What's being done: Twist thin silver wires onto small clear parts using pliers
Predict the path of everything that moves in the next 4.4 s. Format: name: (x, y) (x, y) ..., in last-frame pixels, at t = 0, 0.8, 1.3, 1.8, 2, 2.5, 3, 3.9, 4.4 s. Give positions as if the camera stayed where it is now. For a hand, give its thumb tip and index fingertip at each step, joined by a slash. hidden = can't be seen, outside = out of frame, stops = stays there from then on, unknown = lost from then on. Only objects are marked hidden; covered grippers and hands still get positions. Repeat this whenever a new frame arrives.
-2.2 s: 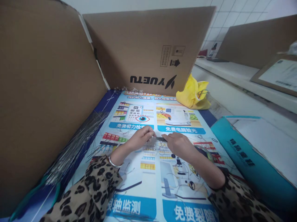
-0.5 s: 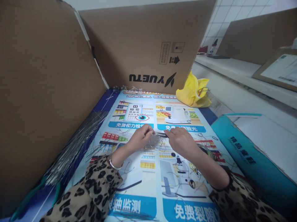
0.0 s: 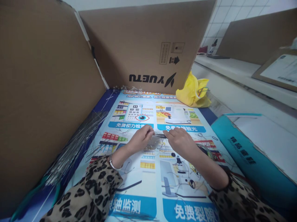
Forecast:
yellow-handled needle-nose pliers: (164, 136) (164, 138) (166, 135) (165, 136) (165, 135) (168, 136) hidden hidden (177, 136)
left hand: (152, 132)/(152, 135) (153, 132)/(153, 136) (152, 131)/(153, 134) (152, 133)/(154, 134) (152, 133)/(153, 134) (152, 131)/(153, 133) (154, 133)/(153, 136) (157, 137)/(156, 136) (152, 133)/(154, 132)
right hand: (170, 136)/(164, 133) (171, 138)/(165, 136) (172, 135)/(166, 132) (170, 136)/(166, 134) (171, 136)/(166, 133) (169, 138)/(169, 134) (164, 138)/(160, 137) (160, 140)/(158, 141) (161, 139)/(160, 141)

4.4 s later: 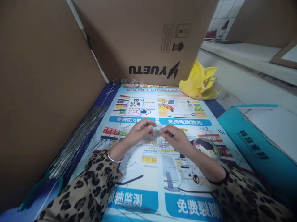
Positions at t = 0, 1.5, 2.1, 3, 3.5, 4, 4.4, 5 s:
left hand: (154, 127)/(156, 126) (152, 136)/(157, 133) (152, 134)/(156, 133) (152, 134)/(158, 132) (149, 135)/(157, 131) (158, 151)/(158, 121) (148, 129)/(148, 130) (153, 141)/(158, 130)
right hand: (163, 134)/(162, 135) (164, 133)/(162, 134) (163, 134)/(162, 136) (162, 135)/(161, 136) (163, 135)/(161, 136) (164, 132)/(164, 132) (168, 129)/(168, 129) (166, 131)/(166, 130)

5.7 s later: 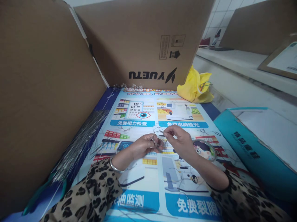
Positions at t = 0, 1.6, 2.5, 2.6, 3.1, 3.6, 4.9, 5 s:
yellow-handled needle-nose pliers: (167, 135) (167, 135) (167, 135) (167, 135) (167, 135) (166, 135) (172, 139) (173, 140)
round silver wire frame: (158, 139) (156, 139) (153, 139) (154, 139) (154, 141) (157, 144) (153, 147) (152, 145)
left hand: (159, 146)/(157, 144) (149, 127)/(157, 132) (148, 127)/(156, 132) (148, 127)/(156, 133) (155, 134)/(157, 137) (161, 146)/(161, 147) (153, 140)/(149, 144) (150, 139)/(147, 142)
right hand: (166, 133)/(165, 134) (163, 133)/(162, 134) (153, 112)/(154, 109) (154, 113)/(155, 110) (163, 122)/(162, 120) (172, 137)/(167, 134) (172, 138)/(170, 134) (174, 139)/(171, 134)

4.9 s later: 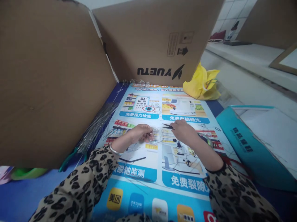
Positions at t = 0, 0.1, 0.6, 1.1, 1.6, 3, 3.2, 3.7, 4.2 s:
yellow-handled needle-nose pliers: (171, 127) (172, 127) (170, 125) (170, 125) (170, 125) (170, 125) (170, 125) (165, 129) (164, 128)
left hand: (155, 129)/(152, 132) (153, 128)/(151, 131) (152, 133)/(153, 130) (153, 137)/(156, 138) (150, 138)/(153, 139) (150, 138)/(155, 136) (147, 135)/(150, 133) (124, 136)/(124, 140) (126, 137)/(126, 139)
right hand: (173, 129)/(172, 126) (175, 130)/(173, 126) (180, 133)/(175, 126) (164, 134)/(160, 128) (158, 134)/(157, 128) (165, 131)/(164, 133) (172, 131)/(171, 125) (176, 133)/(177, 128) (176, 133)/(176, 130)

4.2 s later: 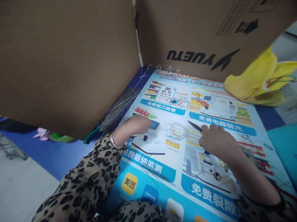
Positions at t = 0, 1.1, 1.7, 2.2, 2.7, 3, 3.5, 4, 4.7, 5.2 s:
yellow-handled needle-nose pliers: (200, 130) (198, 127) (197, 128) (202, 127) (208, 126) (216, 116) (219, 113) (228, 112) (219, 119) (222, 120)
short thin silver wire piece: hidden hidden (152, 127) (156, 124) (170, 121) (186, 119) (194, 123) (193, 113) (192, 116) (192, 116)
left hand: (146, 127)/(145, 129) (147, 125)/(147, 127) (149, 126)/(149, 130) (154, 128)/(152, 129) (169, 122)/(165, 125) (182, 121)/(179, 124) (194, 120)/(196, 124) (187, 109)/(188, 111) (185, 110)/(186, 112) (184, 111)/(187, 112)

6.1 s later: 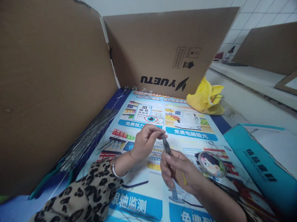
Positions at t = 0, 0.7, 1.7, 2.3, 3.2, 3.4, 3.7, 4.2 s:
right hand: (166, 155)/(168, 165) (162, 154)/(166, 160) (165, 153)/(167, 162) (162, 154)/(165, 160) (167, 153)/(173, 159) (168, 153)/(172, 158) (165, 156)/(168, 163) (163, 154)/(167, 163)

